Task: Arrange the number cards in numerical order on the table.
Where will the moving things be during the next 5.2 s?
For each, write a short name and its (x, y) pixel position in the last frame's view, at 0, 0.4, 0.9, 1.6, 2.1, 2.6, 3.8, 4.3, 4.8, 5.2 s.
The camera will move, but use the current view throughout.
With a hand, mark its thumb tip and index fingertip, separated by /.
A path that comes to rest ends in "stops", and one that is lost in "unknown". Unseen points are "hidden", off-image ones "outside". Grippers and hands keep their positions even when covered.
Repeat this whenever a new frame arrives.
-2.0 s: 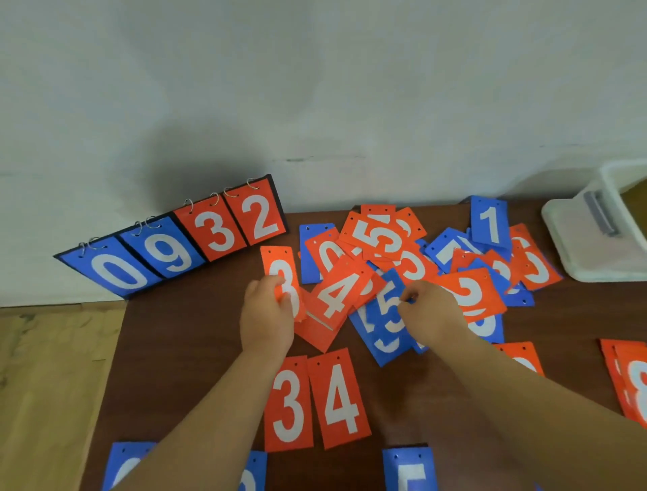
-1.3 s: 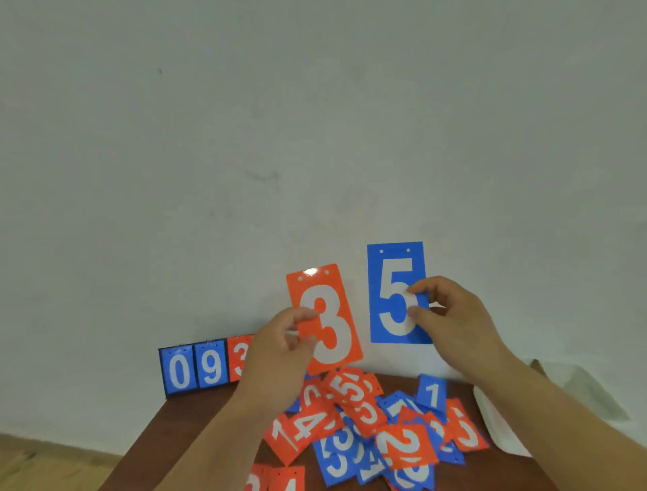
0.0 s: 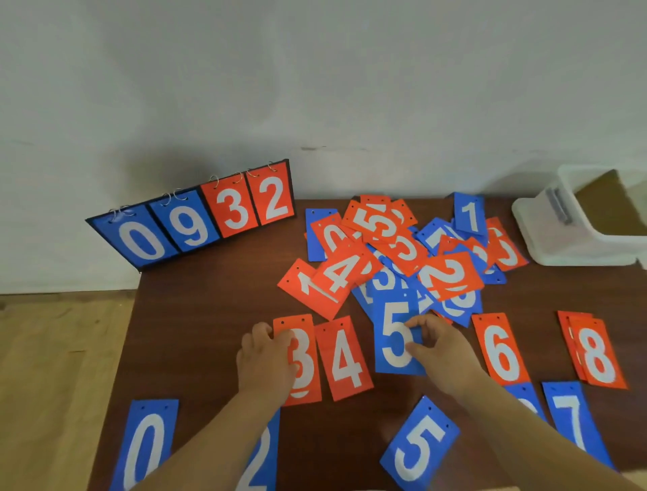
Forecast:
blue 5 card: (398, 332) (440, 405) (436, 438) (414, 433) (414, 425) stops
blue 5 card: (420, 444) (420, 444) (431, 486) (420, 486) stops
red 1 card: (306, 285) (306, 285) (306, 285) (306, 285) (306, 285) (315, 288) (437, 392) (311, 435) (184, 383) (198, 357)
blue 3 card: hidden hidden hidden hidden hidden (377, 293) (454, 315) (424, 338) (314, 320) (309, 344)
left hand: (300, 358)/(294, 334) (394, 433)/(388, 390) (423, 471)/(408, 426) (410, 445)/(398, 407) (336, 338)/(313, 308) (316, 291)/(294, 260) (410, 375)/(422, 345) (284, 445)/(284, 410) (150, 376)/(156, 346) (191, 327)/(207, 316)
right hand: (407, 345)/(407, 330) (450, 425)/(451, 400) (450, 455)/(448, 421) (435, 430)/(431, 410) (419, 329)/(419, 311) (374, 286)/(396, 274) (516, 343)/(516, 333) (475, 374)/(474, 362) (335, 339)/(331, 329) (322, 361)/(318, 350)

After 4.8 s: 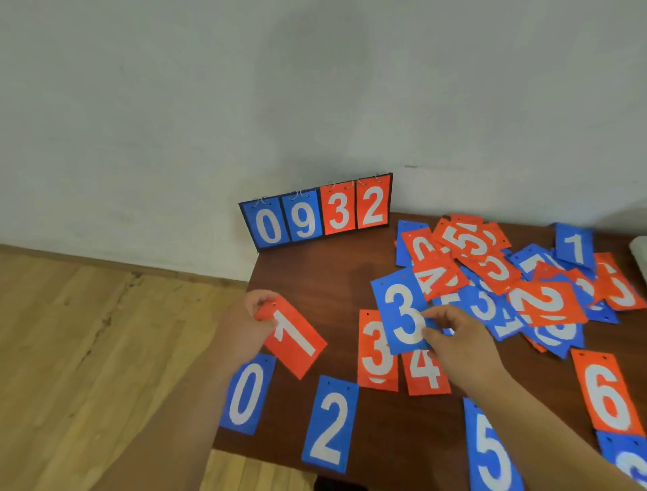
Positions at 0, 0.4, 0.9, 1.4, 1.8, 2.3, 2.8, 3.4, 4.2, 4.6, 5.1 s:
red 1 card: (291, 336) (297, 325) (306, 313) (303, 321) stops
blue 3 card: (402, 311) (387, 330) (394, 334) (394, 364) (383, 436) (393, 447) stops
blue 2 card: (330, 423) (330, 423) (330, 423) (332, 426) (334, 423) (337, 408) (329, 415) stops
blue 5 card: (461, 318) (461, 318) (461, 318) (461, 318) (461, 318) (461, 318) (461, 318) (461, 317) (452, 319) (478, 326) (551, 340)
red 2 card: (544, 301) (544, 301) (544, 301) (544, 301) (544, 301) (544, 301) (544, 301) (544, 301) (570, 298) (627, 293) outside
left hand: (270, 323)/(280, 298) (297, 297)/(309, 292) (317, 328)/(317, 309) (336, 396)/(335, 361) (340, 428)/(339, 387) (370, 439)/(358, 396) (484, 415)/(462, 367) (484, 334)/(452, 303) (475, 335)/(448, 298) (481, 323)/(480, 314) (558, 348)/(559, 322)
right hand: (425, 326)/(423, 315) (408, 347)/(406, 336) (408, 351)/(410, 339) (410, 382)/(411, 375) (396, 463)/(403, 448) (434, 459)/(438, 442) (604, 434)/(605, 409) (572, 338)/(584, 334) (600, 306)/(618, 299) outside outside

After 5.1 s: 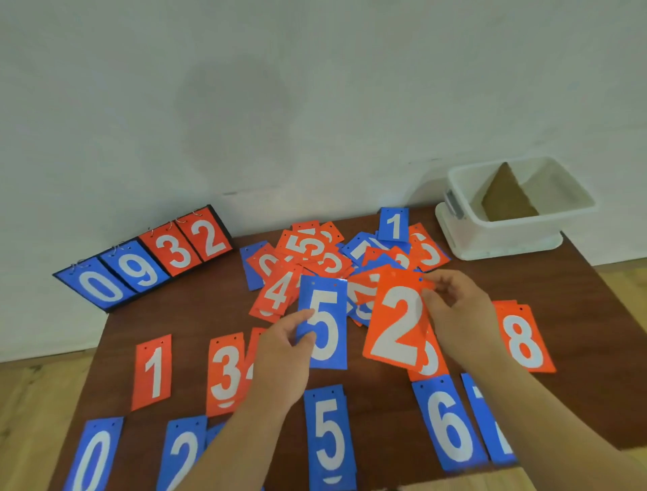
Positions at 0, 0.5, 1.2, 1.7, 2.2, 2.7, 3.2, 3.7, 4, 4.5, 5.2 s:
blue 3 card: (214, 435) (214, 435) (214, 435) (214, 435) (214, 435) (214, 435) (236, 450) (223, 432) (237, 452) stops
blue 5 card: (322, 322) (316, 345) (98, 385) (95, 398) (169, 376) (299, 389) (340, 430) stops
red 2 card: (398, 318) (360, 377) (191, 369) (193, 370) (191, 368) stops
red 2 card: (364, 289) (364, 289) (364, 289) (364, 289) (364, 289) (364, 289) (364, 289) (364, 289) (364, 289) (368, 284) (377, 284)
left hand: (313, 329)/(314, 306) (328, 385)/(311, 354) (79, 406)/(58, 382) (66, 418)/(47, 395) (141, 397)/(130, 369) (246, 426)/(242, 392) (249, 489)/(246, 434) (271, 454)/(257, 409) (288, 407)/(269, 369) (281, 304)/(262, 292) (280, 291)/(264, 273)
right hand: (427, 288)/(425, 276) (375, 347)/(380, 330) (197, 359)/(190, 350) (192, 368)/(197, 356) (174, 366)/(173, 365) (297, 389)/(296, 381) (340, 428)/(340, 412) (345, 416)/(351, 389) (364, 374)/(368, 352) (372, 300)/(382, 286) (387, 283)/(399, 269)

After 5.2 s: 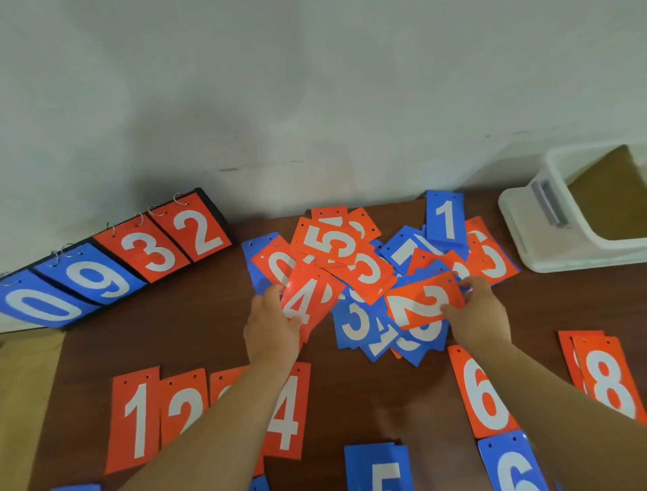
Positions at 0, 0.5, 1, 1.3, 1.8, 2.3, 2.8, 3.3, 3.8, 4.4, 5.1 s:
red 2 card: (425, 300) (470, 281) (431, 340) (420, 440) (335, 483) (186, 442) (186, 427) stops
red 4 card: (301, 298) (291, 293) (287, 349) outside outside outside (131, 475) (292, 417) (301, 416) stops
left hand: (302, 311)/(279, 285) (280, 305)/(267, 279) (272, 384)/(269, 362) outside outside outside outside (277, 441)/(276, 430) (311, 423)/(276, 393) (314, 337)/(283, 317) (291, 326)/(282, 317)
right hand: (445, 305)/(461, 286) (500, 288)/(519, 270) (486, 348)/(486, 341) (472, 452)/(474, 453) (350, 481)/(344, 475) (178, 428)/(167, 420) (225, 403)/(231, 376) (389, 443)/(388, 419) (454, 395)/(448, 371) (419, 324)/(448, 317) (440, 309)/(449, 297)

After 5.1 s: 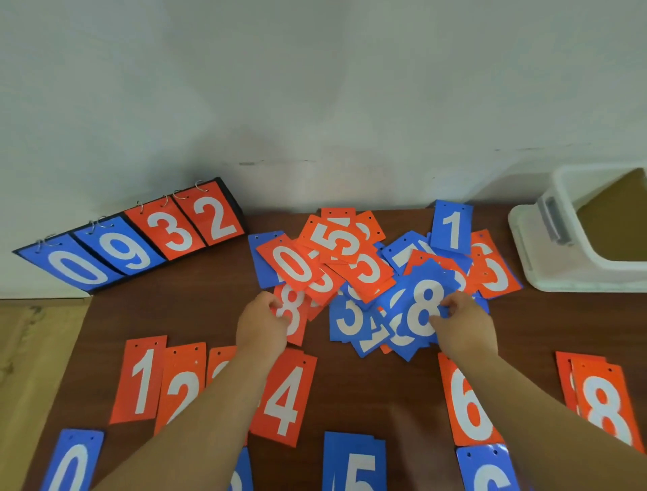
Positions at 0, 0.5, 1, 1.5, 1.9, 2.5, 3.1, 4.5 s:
red 8 card: (289, 312) (292, 342) (404, 402) (499, 444) (526, 441) (605, 395) (602, 391) hidden
blue 8 card: (426, 304) (457, 313) (566, 407) outside outside outside outside hidden
left hand: (288, 313)/(281, 303) (271, 346)/(274, 324) (398, 425)/(411, 408) (494, 464)/(507, 451) (522, 459)/(533, 438) (604, 413)/(604, 394) (598, 413)/(584, 392) (295, 285)/(265, 258)
right hand: (434, 314)/(444, 303) (470, 327)/(475, 313) (583, 426)/(594, 409) outside outside outside outside (411, 283)/(414, 255)

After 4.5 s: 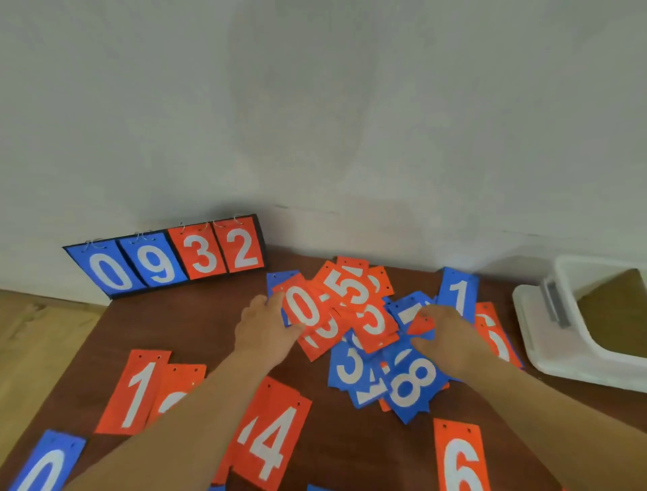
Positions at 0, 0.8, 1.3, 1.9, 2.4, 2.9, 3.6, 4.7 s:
red 0 card: (301, 305) (304, 308) (302, 302) (350, 373) outside outside outside (70, 405)
red 5 card: (344, 286) (343, 279) (352, 289) (411, 334) outside outside (418, 490) (387, 486)
left hand: (305, 322)/(280, 292) (311, 311)/(292, 269) (304, 305)/(292, 275) (363, 375)/(344, 342) outside/(472, 490) outside (268, 489)/(274, 429) (69, 404)/(89, 368)
right hand: (415, 340)/(420, 313) (352, 291)/(361, 277) (369, 289)/(369, 283) (430, 357)/(432, 330) outside outside outside/(429, 486) (262, 414)/(262, 396)

